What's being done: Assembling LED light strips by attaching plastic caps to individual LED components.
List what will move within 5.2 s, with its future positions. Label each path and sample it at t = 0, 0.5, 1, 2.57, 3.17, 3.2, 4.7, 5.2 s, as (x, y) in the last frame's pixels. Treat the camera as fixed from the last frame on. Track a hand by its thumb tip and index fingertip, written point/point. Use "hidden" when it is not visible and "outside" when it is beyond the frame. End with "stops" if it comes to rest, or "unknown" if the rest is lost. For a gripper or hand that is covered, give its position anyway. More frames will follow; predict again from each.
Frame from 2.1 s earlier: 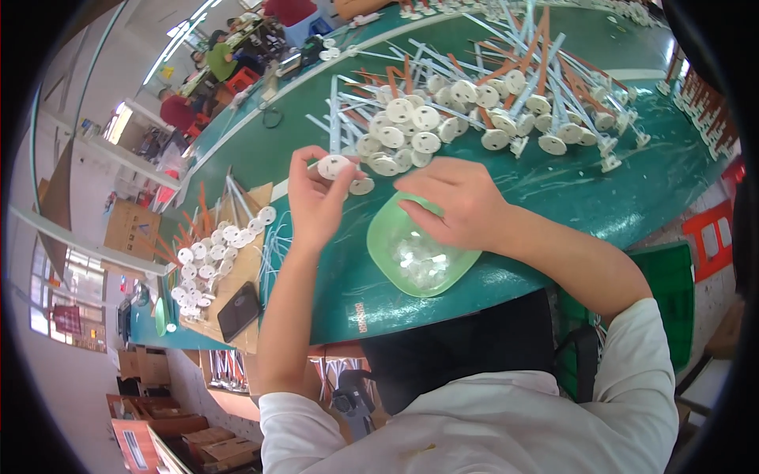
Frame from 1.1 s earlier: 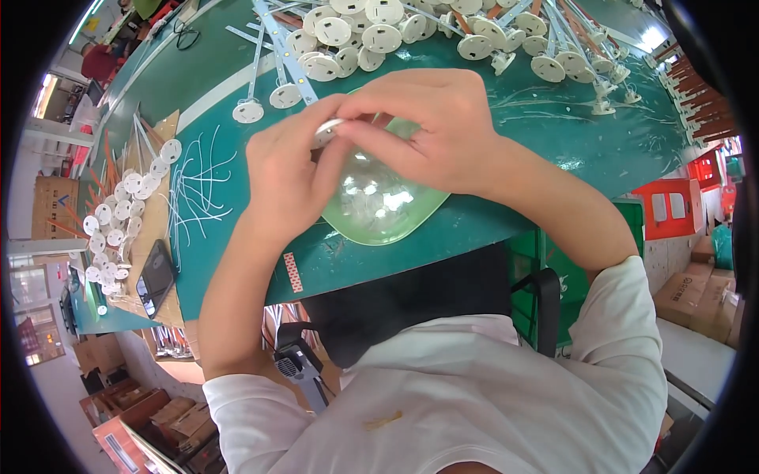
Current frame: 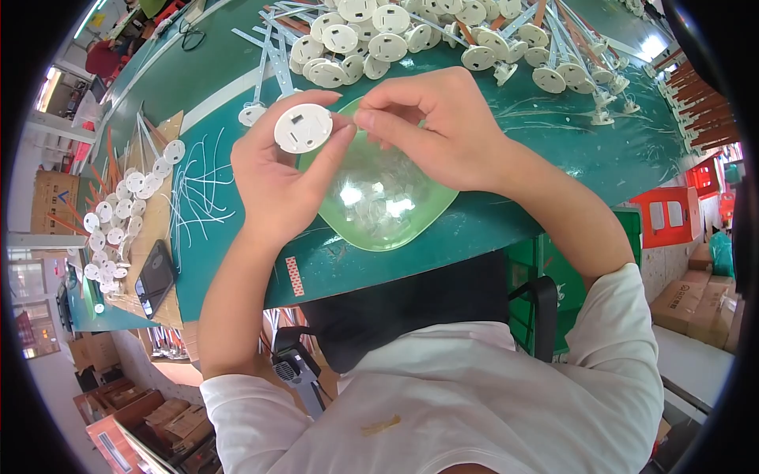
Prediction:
LED strip with round white base: (302, 127) (301, 127) (311, 137) (310, 133) (296, 128) (294, 127) (296, 127) (324, 101)
left hand: (350, 136)/(337, 98) (348, 135)/(337, 102) (351, 145)/(347, 112) (349, 146)/(343, 113) (343, 139)/(334, 114) (340, 138)/(332, 114) (336, 134)/(327, 112) (313, 129)/(318, 59)
right hand: (368, 124)/(366, 120) (371, 121)/(365, 111) (376, 134)/(374, 139) (376, 116)/(372, 108) (381, 118)/(379, 114) (383, 114)/(380, 112) (376, 112)/(367, 106) (378, 116)/(366, 100)

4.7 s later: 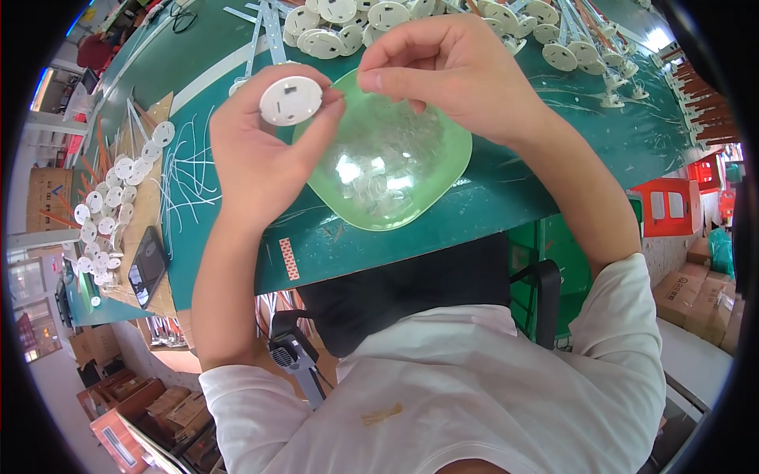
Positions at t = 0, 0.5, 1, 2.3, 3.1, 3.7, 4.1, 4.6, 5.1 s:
LED strip with round white base: (291, 100) (321, 68) (319, 78) (330, 87) (112, 113) hidden hidden hidden hidden
LED strip with round white base: (240, 85) (240, 85) (240, 85) (240, 85) (240, 85) (240, 85) (227, 70) (327, 119) (330, 119)
left hand: (334, 107)/(324, 83) (309, 98)/(314, 25) (339, 113)/(308, 40) (346, 123)/(329, 53) (153, 113)/(149, 121) (221, 86)/(209, 64) (259, 74)/(252, 64) (358, 135)/(361, 79) (358, 141)/(358, 88)
right hand: (378, 83)/(368, 77) (382, 84)/(369, 66) (374, 95)/(363, 78) (377, 98)/(372, 91) (375, 90)/(371, 73) (373, 105)/(373, 90) (368, 116)/(370, 103) (356, 128)/(352, 100) (368, 119)/(361, 105)

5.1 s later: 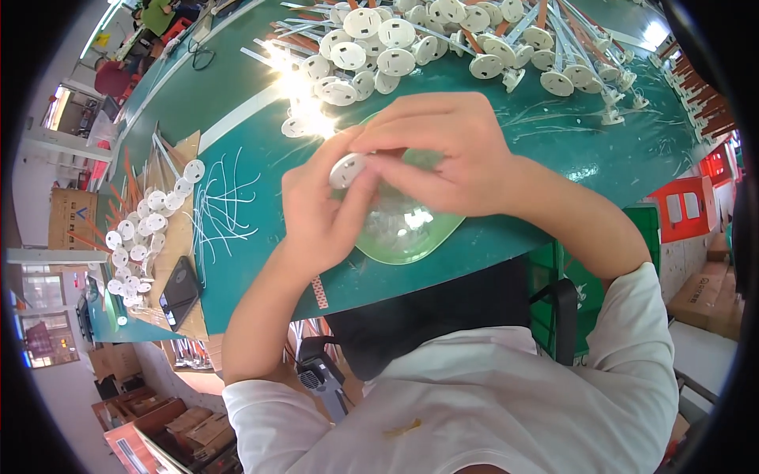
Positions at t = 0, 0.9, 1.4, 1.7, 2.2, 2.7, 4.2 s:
LED strip with round white base: (346, 169) (311, 148) (313, 148) (312, 154) (307, 166) (318, 172) (240, 102)
left hand: (374, 181)/(371, 132) (341, 141)/(336, 127) (343, 143)/(338, 128) (346, 153)/(339, 130) (352, 163)/(338, 136) (357, 163)/(348, 147) (250, 108)/(257, 86)
right hand: (381, 163)/(373, 152) (397, 188)/(394, 181) (392, 196)/(381, 180) (379, 172)/(370, 149) (379, 164)/(373, 149) (389, 157)/(388, 151) (391, 144)/(377, 106)

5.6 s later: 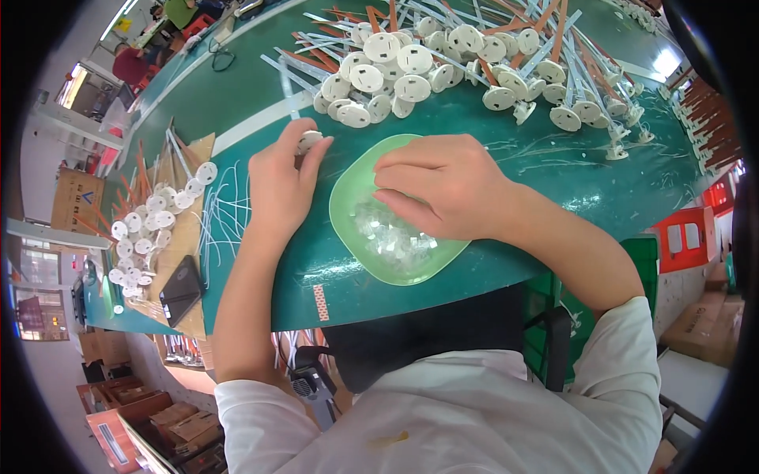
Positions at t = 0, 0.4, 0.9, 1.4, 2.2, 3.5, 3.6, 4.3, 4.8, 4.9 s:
LED strip with round white base: (308, 140) (356, 196) (368, 203) (368, 200) (329, 171) (341, 168) (348, 172) (351, 177) (358, 175) (356, 173)
left hand: (332, 144)/(319, 131) (381, 187)/(374, 166) (384, 212)/(396, 176) (385, 207)/(397, 175) (360, 174)/(346, 160) (332, 180)/(340, 100) (348, 196)/(355, 120) (356, 210)/(348, 142) (370, 204)/(361, 135) (371, 202)/(358, 133)
right hand: (391, 196)/(390, 184) (389, 191)/(384, 167) (393, 202)/(387, 188) (386, 202)/(385, 195) (409, 226)/(398, 221) (406, 169)/(396, 156) (398, 180)/(385, 165) (380, 203)/(379, 192) (394, 189)/(394, 179) (393, 190)/(391, 182)

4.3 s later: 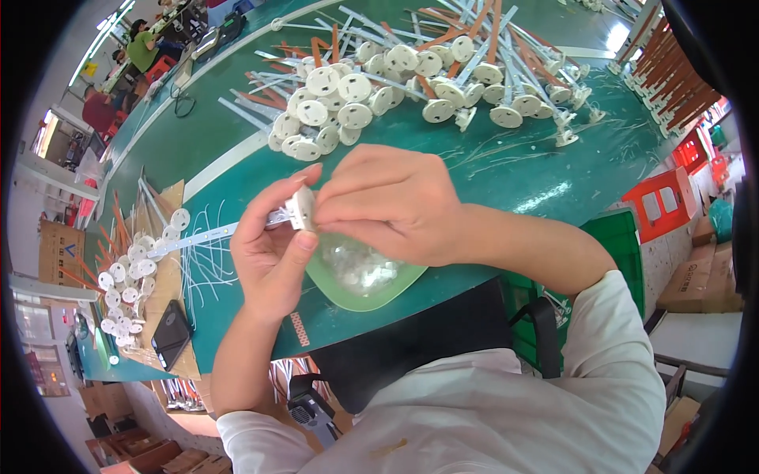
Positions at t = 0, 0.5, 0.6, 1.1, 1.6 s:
LED strip with round white base: (300, 210) (310, 205) (308, 204) (303, 207) (325, 200)
left hand: (313, 237)/(299, 177) (325, 230)/(310, 168) (325, 228)/(306, 168) unknown
right hand: (333, 228)/(329, 219) (347, 213)/(343, 205) (346, 214)/(340, 208) (337, 217)/(333, 212) (348, 207)/(341, 200)

